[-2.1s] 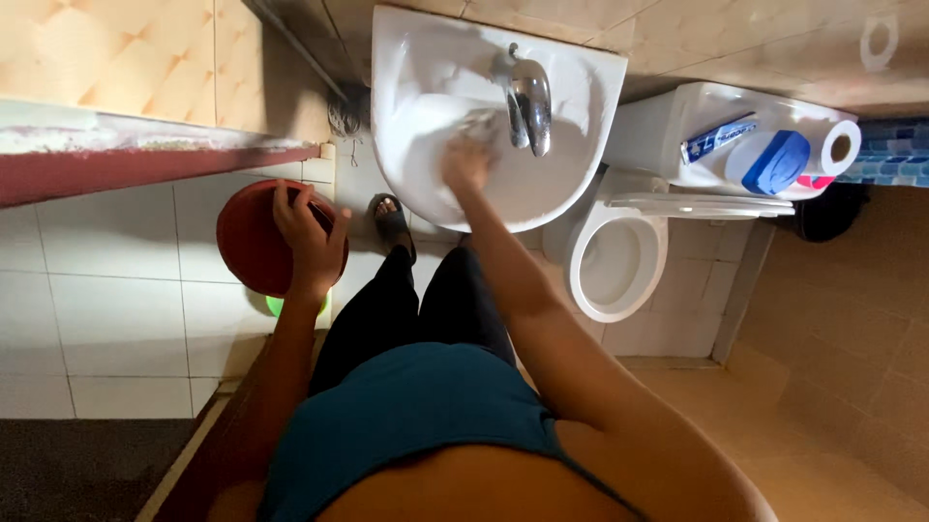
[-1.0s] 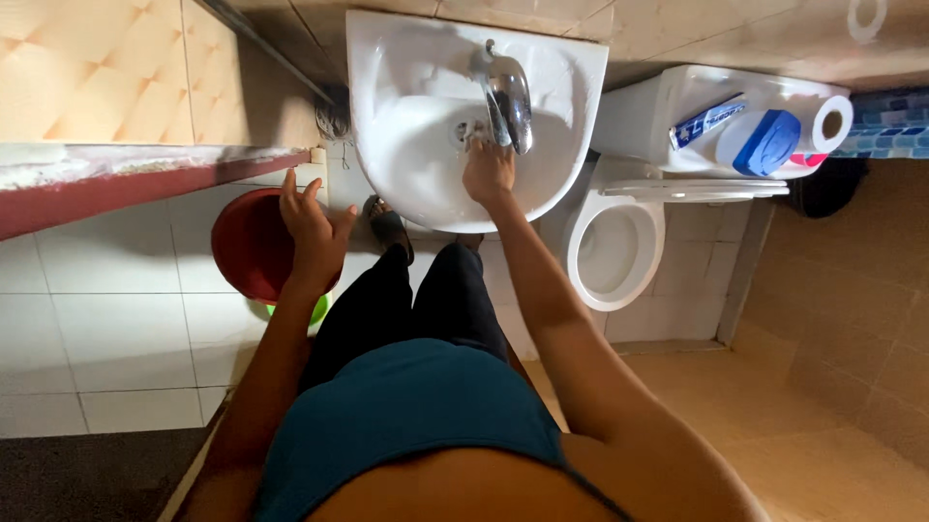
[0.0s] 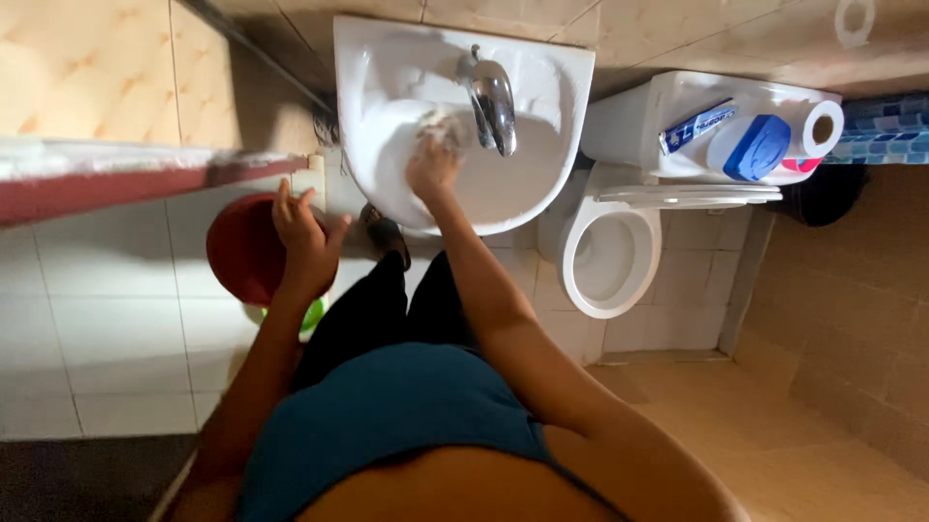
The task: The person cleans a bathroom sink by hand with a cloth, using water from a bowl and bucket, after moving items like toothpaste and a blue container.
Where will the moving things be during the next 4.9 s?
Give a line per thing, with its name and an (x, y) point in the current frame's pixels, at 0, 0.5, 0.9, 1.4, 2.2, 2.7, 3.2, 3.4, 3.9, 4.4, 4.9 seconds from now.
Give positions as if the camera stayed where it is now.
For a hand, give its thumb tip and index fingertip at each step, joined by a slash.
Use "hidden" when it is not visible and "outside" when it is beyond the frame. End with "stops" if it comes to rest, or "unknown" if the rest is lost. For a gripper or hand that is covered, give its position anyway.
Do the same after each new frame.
white cleaning cloth: (440, 130) (489, 170) (474, 82) (500, 99) (476, 49) (490, 77) (476, 69) (496, 97) (468, 57) (463, 106) (474, 135)
left hand: (348, 222)/(309, 190) (349, 203)/(305, 172) (351, 203)/(309, 171) (362, 203)/(323, 169) (429, 208)/(393, 176) (435, 192)/(398, 161) (446, 186)/(415, 150) (448, 187)/(419, 150) (458, 197)/(429, 164) (462, 208)/(424, 180) (453, 221)/(413, 196)
right hand: (418, 158)/(422, 137) (480, 180)/(477, 169) (482, 116)/(474, 90) (495, 129)/(491, 106) (493, 44)/(487, 40) (505, 61)/(496, 61) (509, 83)/(485, 72) (508, 111)/(499, 87) (494, 86)/(477, 65) (471, 71)/(442, 103) (489, 105)/(468, 103)

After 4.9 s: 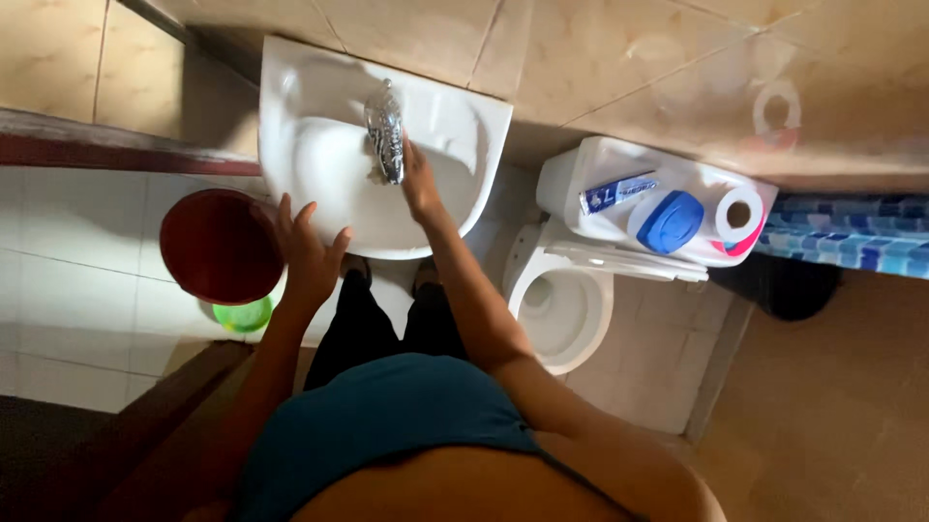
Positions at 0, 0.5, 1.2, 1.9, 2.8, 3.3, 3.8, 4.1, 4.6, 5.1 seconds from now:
white cleaning cloth: (392, 162) (371, 155) (404, 176) (428, 163) (324, 94) (297, 133) (383, 226) (527, 169) (532, 139) (523, 123)
left hand: (350, 237)/(313, 206) (337, 250)/(299, 220) (303, 231)/(265, 195) (235, 234)/(199, 197) (229, 240)/(200, 201) (243, 242)/(214, 203) (296, 231)/(279, 192) (378, 258)/(374, 220) (472, 238)/(474, 200) (483, 254)/(485, 213)
right hand: (405, 136)/(392, 132) (392, 134)/(387, 132) (400, 189)/(394, 174) (417, 182)/(411, 137) (311, 119)/(308, 91) (299, 166)/(287, 133) (367, 241)/(370, 220) (500, 197)/(515, 171) (524, 149)/(534, 147) (514, 134)/(529, 112)

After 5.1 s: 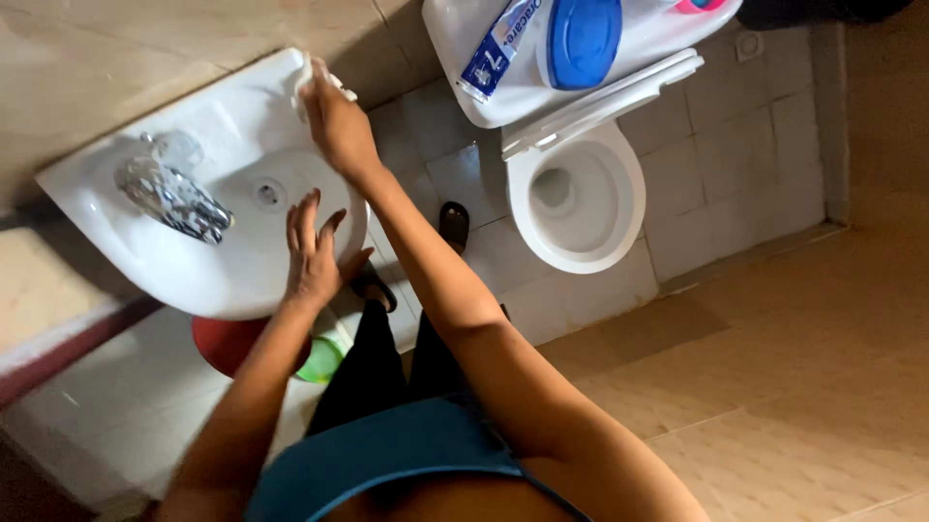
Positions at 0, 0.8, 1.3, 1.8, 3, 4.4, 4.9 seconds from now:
white cleaning cloth: (318, 87) (318, 59) (341, 134) (380, 200) (350, 234) (246, 233) (180, 141)
left hand: (372, 248)/(339, 210) (377, 243)/(343, 205) (332, 248)/(313, 215) (217, 335)/(190, 308) (151, 375)/(114, 366) (167, 404)/(122, 407) (159, 408)/(120, 412)
right hand: (315, 106)/(318, 70) (319, 86)/(336, 80) (335, 153)/(343, 139) (362, 200)/(389, 191) (362, 234)/(359, 215) (262, 245)/(268, 238) (226, 202)/(228, 181)

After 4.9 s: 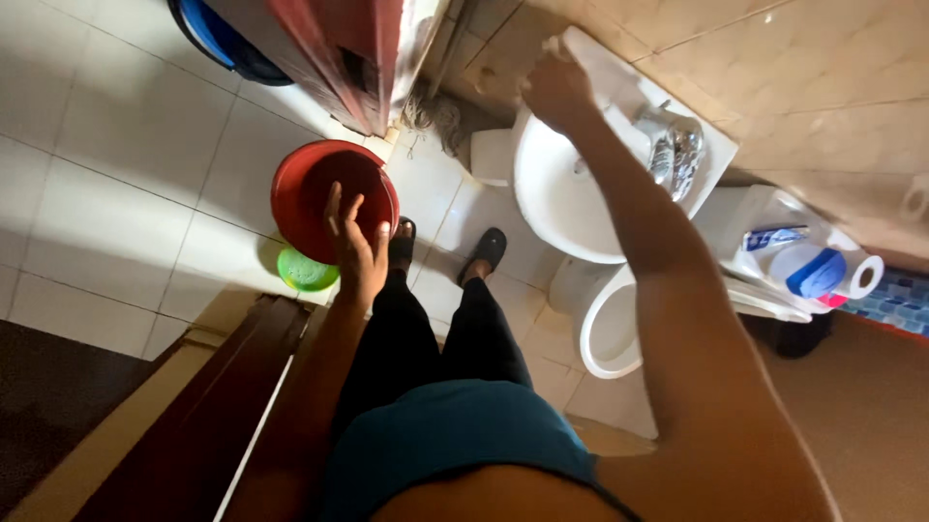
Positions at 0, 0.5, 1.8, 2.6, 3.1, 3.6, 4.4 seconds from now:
white cleaning cloth: (549, 58) (525, 52) (548, 52) (480, 114) (532, 190) (501, 274) (460, 445)
small green bowl: (308, 265) (308, 265) (308, 265) (308, 265) (308, 265) (308, 265) (449, 341)
left hand: (386, 221)/(359, 196) (388, 213)/(362, 183) (391, 195)/(375, 162) (433, 196)/(428, 164) (437, 225)/(423, 202) (358, 311)/(358, 325) (438, 382)/(433, 380)
right hand: (517, 119)/(528, 107) (506, 84)/(515, 80) (518, 75)/(540, 54) (468, 137)/(480, 120) (534, 206)/(539, 194) (518, 283)/(516, 264) (465, 454)/(470, 430)

